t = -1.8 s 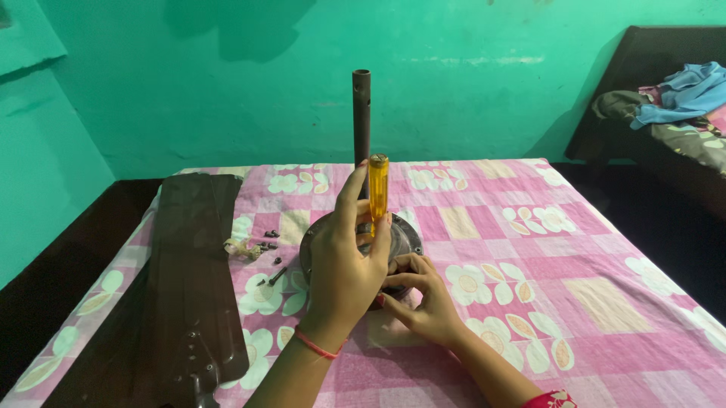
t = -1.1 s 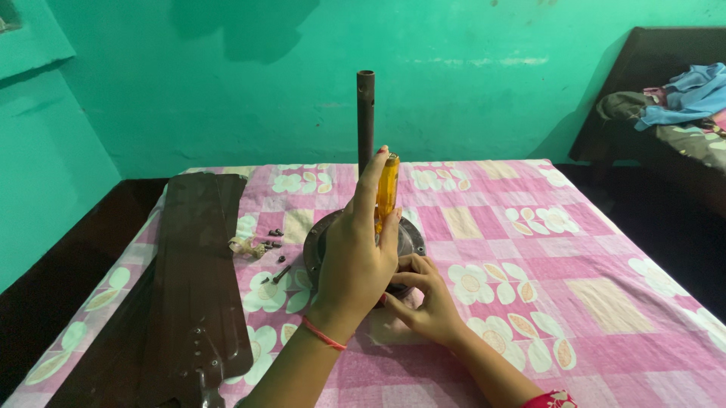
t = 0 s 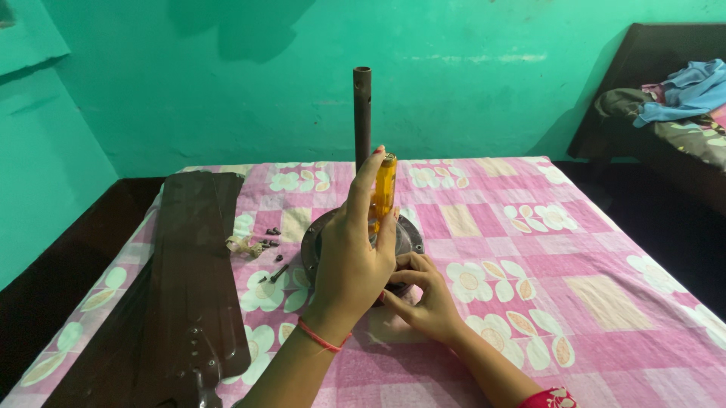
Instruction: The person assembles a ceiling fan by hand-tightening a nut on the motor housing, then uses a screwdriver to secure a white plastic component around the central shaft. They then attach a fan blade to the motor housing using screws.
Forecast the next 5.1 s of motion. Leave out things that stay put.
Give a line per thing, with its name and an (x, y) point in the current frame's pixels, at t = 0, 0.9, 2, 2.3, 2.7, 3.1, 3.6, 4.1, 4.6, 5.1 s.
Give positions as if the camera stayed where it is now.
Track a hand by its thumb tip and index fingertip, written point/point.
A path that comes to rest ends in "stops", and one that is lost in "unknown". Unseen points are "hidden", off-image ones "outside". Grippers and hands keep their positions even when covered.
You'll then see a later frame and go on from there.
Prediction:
left hand: (392, 212)/(376, 151) (396, 204)/(378, 148) (397, 203)/(379, 149) (400, 203)/(382, 147) (395, 204)/(379, 149) (397, 209)/(377, 154) (393, 203)/(379, 146) (396, 203)/(383, 141) (397, 213)/(387, 153) (402, 204)/(389, 141)

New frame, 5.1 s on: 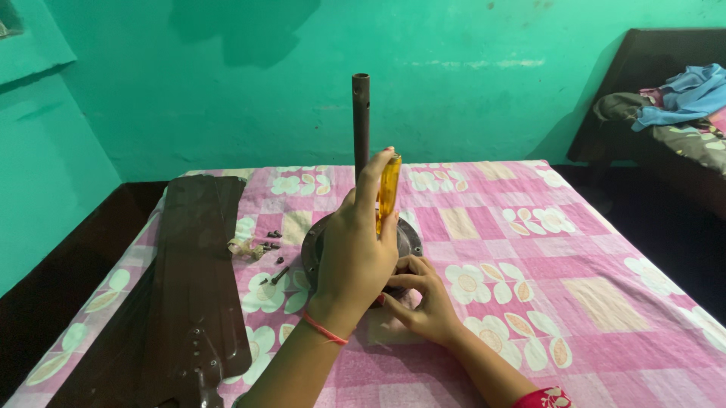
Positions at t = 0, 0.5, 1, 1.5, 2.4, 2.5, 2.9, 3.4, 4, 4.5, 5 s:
left hand: (399, 207)/(387, 145) (395, 209)/(382, 149) (395, 211)/(374, 154) (390, 207)/(376, 148) (397, 210)/(378, 155) (391, 203)/(377, 149) (391, 204)/(380, 145) (395, 202)/(378, 148) (397, 203)/(385, 147) (397, 212)/(382, 153) (402, 212)/(393, 151)

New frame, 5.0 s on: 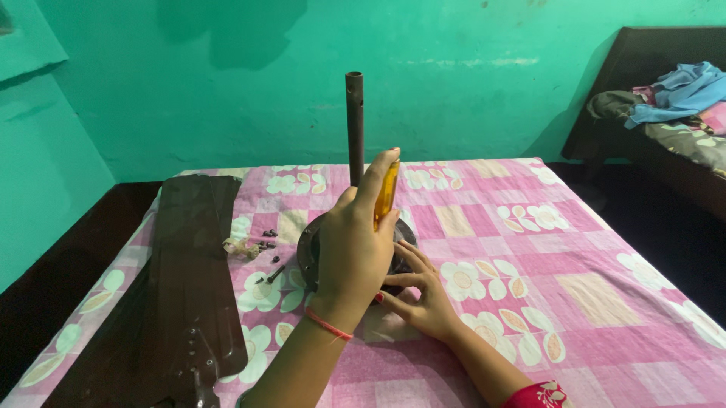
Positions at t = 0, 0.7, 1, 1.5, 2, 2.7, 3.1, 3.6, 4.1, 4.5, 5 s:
yellow-handled screwdriver: (382, 210) (375, 209) (364, 209) (391, 246) (379, 340) (364, 345) stops
white plastic component: (239, 248) (239, 248) (239, 248) (239, 248) (239, 248) (239, 248) (239, 248) (236, 251) (233, 248) (231, 252) (219, 251)
left hand: (399, 210)/(390, 150) (390, 208)/(378, 145) (381, 213)/(358, 151) (390, 269)/(396, 238) (371, 346)/(377, 331) (311, 251)/(312, 253) (308, 248)/(311, 252) (226, 237)/(225, 238) (229, 259)/(225, 226) (228, 267)/(231, 259) (220, 252)/(219, 253)
right hand: (381, 300)/(375, 281) (381, 298)/(377, 281) (382, 298)/(376, 282) (405, 285)/(392, 269) (407, 271)/(400, 261) (410, 265)/(410, 243) (405, 270)/(411, 248) (342, 271)/(334, 259) (272, 258)/(264, 256) (270, 251)/(259, 241) (280, 237)/(266, 230)

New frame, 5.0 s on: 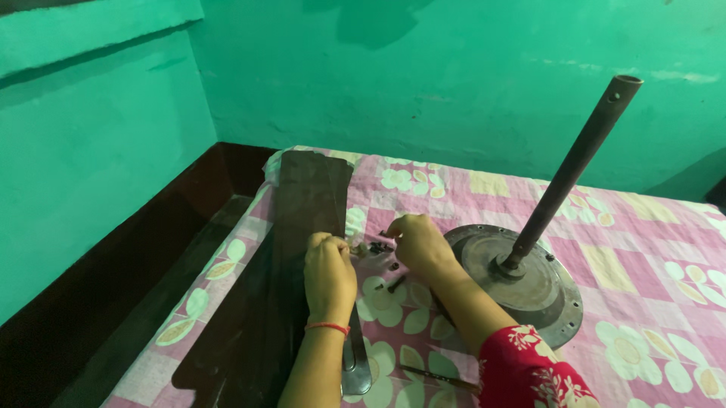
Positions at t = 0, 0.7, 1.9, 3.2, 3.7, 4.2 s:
white plastic component: (356, 250) (355, 249) (370, 252) (509, 280) (539, 271) (529, 265)
left hand: (346, 248)/(345, 248) (355, 242)/(347, 250) (361, 241)/(366, 251) (500, 297)/(495, 282) (527, 276)/(515, 264) (526, 275)/(512, 265)
right hand: (402, 243)/(388, 231) (398, 287)/(378, 284) (394, 289)/(385, 287) (543, 286)/(539, 273) (548, 288)/(544, 275) (542, 272)/(541, 258)

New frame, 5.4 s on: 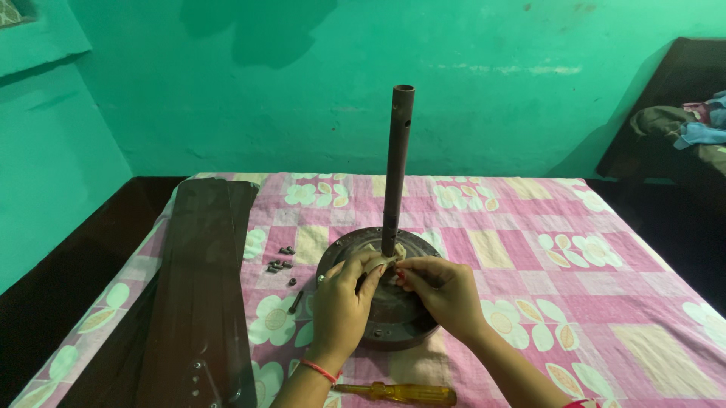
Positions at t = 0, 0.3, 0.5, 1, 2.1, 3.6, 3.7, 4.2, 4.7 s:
yellow-handled screwdriver: (388, 392) (388, 392) (388, 392) (388, 392) (388, 392) (398, 379) (424, 374) (470, 286) (464, 289)
right hand: (405, 277)/(400, 264) (403, 271)/(399, 261) (402, 268)/(404, 261) (405, 268)/(412, 246) (403, 264)/(407, 245) (421, 401)/(408, 383) (458, 402)/(434, 376) (481, 310)/(472, 296) (465, 308)/(459, 287)

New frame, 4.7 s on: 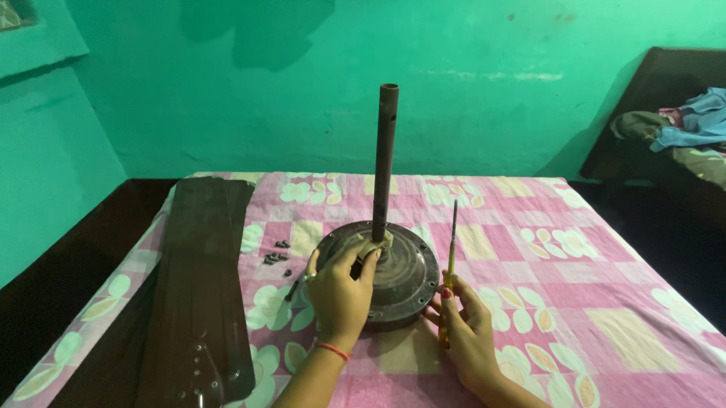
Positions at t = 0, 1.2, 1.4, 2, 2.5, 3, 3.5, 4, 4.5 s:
yellow-handled screwdriver: (448, 280) (443, 310) (435, 311) stops
right hand: (447, 295)/(442, 277) (448, 329)/(450, 304) (446, 329)/(444, 310) (450, 325)/(448, 305) (449, 324)/(447, 305) (441, 328)/(446, 305) (444, 323)/(449, 305) (442, 324)/(447, 304) (440, 325)/(447, 311)

